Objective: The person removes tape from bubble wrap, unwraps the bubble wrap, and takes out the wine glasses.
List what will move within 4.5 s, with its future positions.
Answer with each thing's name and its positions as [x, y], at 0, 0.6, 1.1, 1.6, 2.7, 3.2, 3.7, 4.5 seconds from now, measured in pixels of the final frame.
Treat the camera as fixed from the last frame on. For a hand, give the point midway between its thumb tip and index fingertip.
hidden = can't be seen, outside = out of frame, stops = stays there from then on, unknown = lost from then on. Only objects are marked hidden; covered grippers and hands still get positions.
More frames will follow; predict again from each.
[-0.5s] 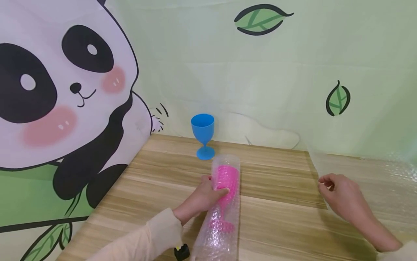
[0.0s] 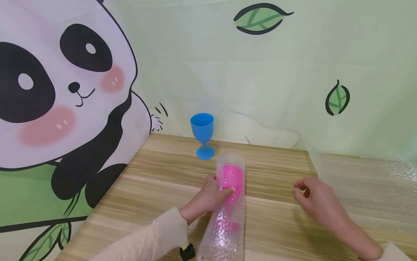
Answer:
pink plastic wine glass: [231, 194] [236, 195] [240, 195] [242, 197] [246, 199] stops
clear bubble wrap sheet: [228, 210] [233, 211] [237, 211] [239, 212] [244, 212] [247, 211] stops
left hand: [222, 180] [227, 180] [230, 181] [234, 181] [235, 182] [235, 182] [235, 185] [233, 194]
right hand: [285, 185] [257, 199] [237, 203] [231, 205] [238, 209] [242, 211] [242, 208] [247, 209]

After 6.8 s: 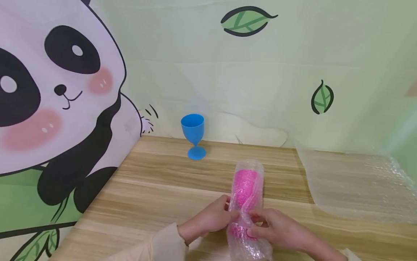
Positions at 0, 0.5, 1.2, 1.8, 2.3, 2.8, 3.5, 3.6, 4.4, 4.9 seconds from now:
right hand: [239, 218] [242, 215] [241, 210] [238, 211] [237, 210] [239, 209] [237, 210] [237, 208] [239, 207] [242, 206]

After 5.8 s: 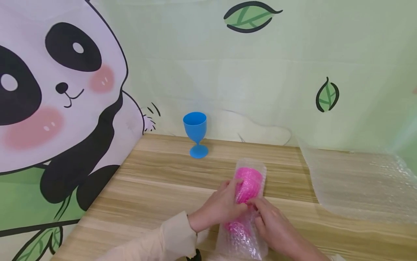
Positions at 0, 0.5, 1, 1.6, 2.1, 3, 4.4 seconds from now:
left hand: [239, 185] [242, 180] [241, 182] [242, 183] [242, 184] [245, 178] [246, 175]
right hand: [245, 204] [249, 192] [252, 192] [252, 196] [256, 195] [258, 187] [258, 182]

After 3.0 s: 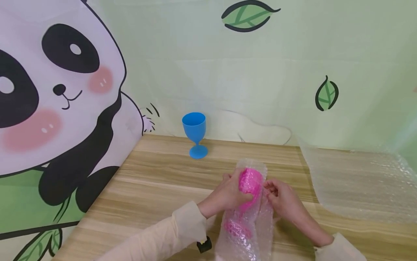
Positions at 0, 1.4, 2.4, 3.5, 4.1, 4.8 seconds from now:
right hand: [258, 187] [257, 182] [259, 182] [259, 179] stops

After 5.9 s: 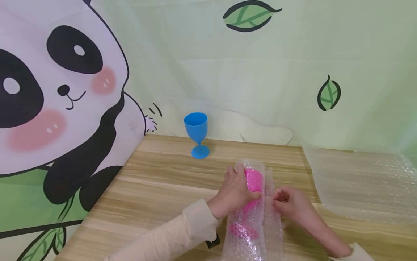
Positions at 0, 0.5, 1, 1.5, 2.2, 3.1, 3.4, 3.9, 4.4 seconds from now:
pink plastic wine glass: [250, 199] [247, 198] [243, 197] [240, 197] [238, 196] [233, 195] stops
left hand: [247, 180] [243, 177] [246, 181] [242, 181] [247, 183] [239, 179] [237, 179] stops
right hand: [266, 197] [261, 195] [258, 193] [259, 196] [259, 199] [261, 204] [262, 204] [266, 202] [260, 202]

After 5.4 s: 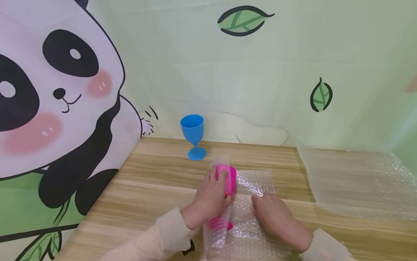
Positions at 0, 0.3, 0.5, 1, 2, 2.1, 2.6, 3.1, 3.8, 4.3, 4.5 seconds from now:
pink plastic wine glass: [224, 194] [224, 194] [222, 193] [219, 194] [213, 193] [213, 193] [212, 193] [210, 193] [206, 193] [202, 193] [200, 192]
clear bubble wrap sheet: [243, 213] [243, 213] [242, 213] [240, 213] [237, 213] [237, 213] [235, 213] [235, 213] [232, 213] [229, 213] [228, 213]
left hand: [226, 179] [225, 180] [223, 182] [219, 181] [209, 181] [209, 180] [208, 182] [205, 182] [201, 183] stops

